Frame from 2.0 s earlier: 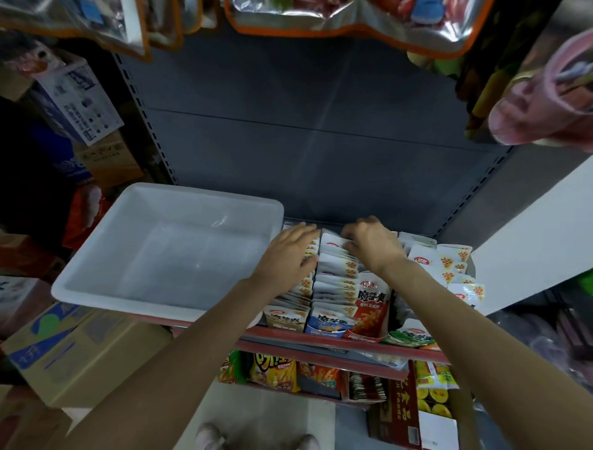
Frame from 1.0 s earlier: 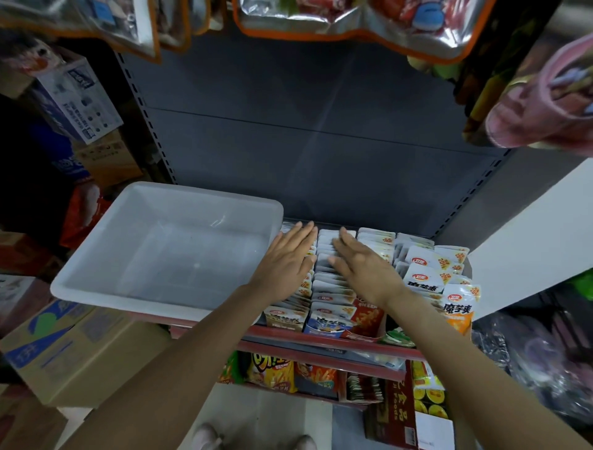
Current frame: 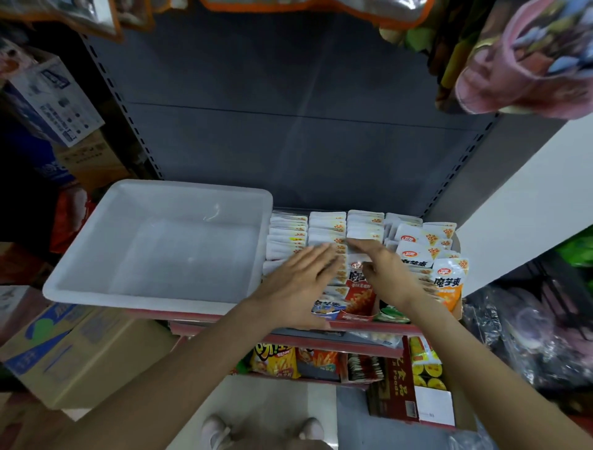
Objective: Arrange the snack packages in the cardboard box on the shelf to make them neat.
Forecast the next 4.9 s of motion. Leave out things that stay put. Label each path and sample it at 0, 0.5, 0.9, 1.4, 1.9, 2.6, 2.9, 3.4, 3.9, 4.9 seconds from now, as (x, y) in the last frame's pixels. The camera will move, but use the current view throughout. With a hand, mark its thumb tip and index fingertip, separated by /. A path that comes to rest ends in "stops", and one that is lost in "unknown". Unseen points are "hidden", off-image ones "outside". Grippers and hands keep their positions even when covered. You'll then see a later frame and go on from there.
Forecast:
left hand: (339, 320)/(343, 249) (323, 286)/(325, 221) (313, 283)/(324, 224) (300, 294)/(315, 245) (328, 258)/(322, 222) (346, 248)/(338, 213) (346, 250)/(338, 214) (346, 250)/(339, 214) (348, 248)/(343, 217) (357, 236)/(361, 219)
right hand: (365, 263)/(346, 236) (334, 288)/(342, 222) (339, 226)/(338, 200) (338, 226)/(337, 230) (344, 248)/(335, 214) (378, 234)/(370, 224) (374, 237)/(370, 214) (385, 230)/(375, 212) (382, 262)/(377, 249) (388, 255)/(382, 236)

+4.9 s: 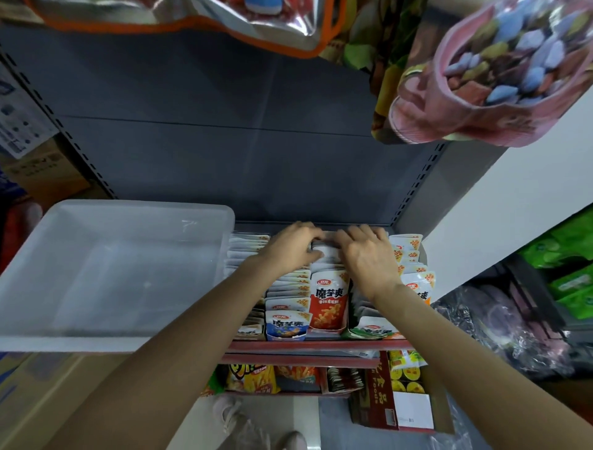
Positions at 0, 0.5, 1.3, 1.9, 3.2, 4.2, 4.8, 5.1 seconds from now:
left hand: (322, 253)/(326, 234) (321, 235)/(319, 226) (318, 234)/(318, 229) (317, 236)/(317, 226) (328, 270)/(325, 221) (330, 275)/(330, 237) (326, 277)/(332, 222) (322, 272)/(323, 219)
right hand: (354, 272)/(347, 253) (330, 267)/(327, 252) (326, 284)/(322, 259) (329, 278)/(317, 253) (335, 272)/(336, 220) (353, 280)/(352, 268) (342, 281)/(338, 270) (316, 292)/(319, 291)

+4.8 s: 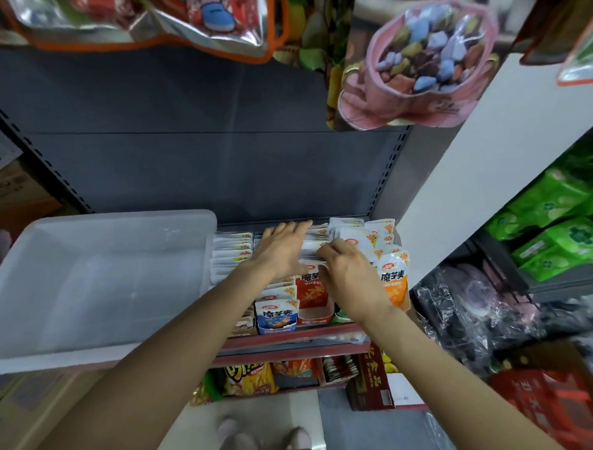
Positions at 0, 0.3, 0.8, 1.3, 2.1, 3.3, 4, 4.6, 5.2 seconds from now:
left hand: (309, 266)/(310, 214) (305, 262)/(301, 213) (302, 264)/(305, 216) (306, 248)/(312, 218) (335, 252)/(351, 237) (361, 269)/(353, 242) (362, 262)/(354, 248) (362, 269)/(357, 250) (359, 267)/(354, 250)
right hand: (324, 267)/(320, 258) (301, 282)/(304, 281) (296, 291)/(311, 268) (303, 281)/(327, 246) (378, 256)/(372, 232) (374, 227)/(359, 221) (364, 247)/(361, 247) (363, 232)/(364, 233) (361, 228)/(357, 222)

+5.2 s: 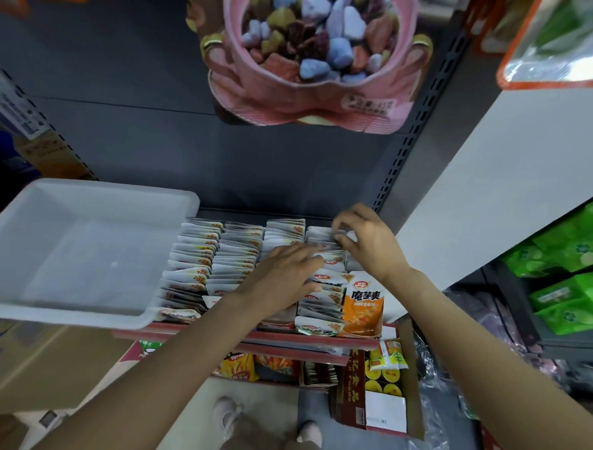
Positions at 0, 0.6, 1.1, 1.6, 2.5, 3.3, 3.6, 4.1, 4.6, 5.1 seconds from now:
left hand: (322, 280)/(324, 260) (323, 283)/(323, 264) (325, 280)/(323, 261) (326, 280)/(323, 263) (325, 280)/(331, 247) (324, 283)/(328, 262) (314, 298)/(315, 280) (325, 283)/(330, 264) (315, 297)/(314, 281) (324, 282)/(325, 260)
right hand: (338, 238)/(334, 230) (344, 245)/(338, 241) (342, 256)/(343, 248) (335, 257)/(340, 252) (340, 252)/(335, 244) (337, 265)/(338, 261) (343, 263)/(346, 259) (345, 251)/(341, 252) (341, 259)/(343, 261) (337, 265)/(338, 262)

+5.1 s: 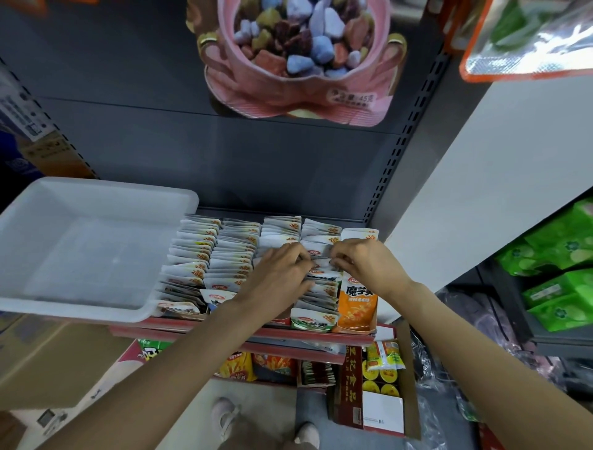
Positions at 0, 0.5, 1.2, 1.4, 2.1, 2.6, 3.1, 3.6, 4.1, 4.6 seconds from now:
left hand: (318, 277)/(320, 255) (312, 273)/(316, 244) (302, 275)/(314, 243) (308, 276)/(313, 244) (311, 300)/(311, 259) (315, 324)/(300, 265) (302, 324)/(307, 258) (308, 313)/(314, 251) (345, 264)/(349, 236) (358, 273)/(355, 234)
right hand: (332, 260)/(333, 258) (336, 256)/(327, 250) (333, 267)/(328, 263) (333, 266)/(329, 262) (338, 278)/(333, 260) (325, 302)/(335, 258) (316, 318)/(334, 264) (311, 316)/(326, 259) (370, 294)/(381, 248) (352, 287)/(364, 244)

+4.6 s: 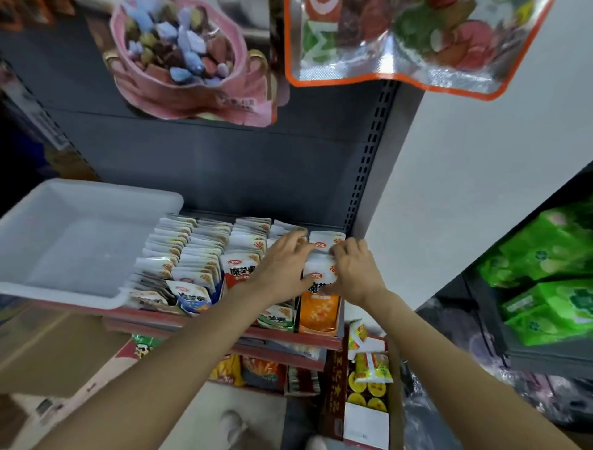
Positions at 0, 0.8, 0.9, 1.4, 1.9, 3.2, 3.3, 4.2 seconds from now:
left hand: (316, 272)/(317, 236) (318, 290)/(328, 253) (316, 290)/(327, 251) (318, 295)/(328, 252) (319, 302)/(329, 268) (318, 297)/(328, 263) stops
right hand: (315, 288)/(330, 247) (328, 266)/(324, 264) (328, 261)/(326, 264) (337, 257)/(333, 266) (336, 267)/(338, 269) (332, 259)/(328, 250) (332, 257)/(332, 251) (324, 252)/(325, 233)

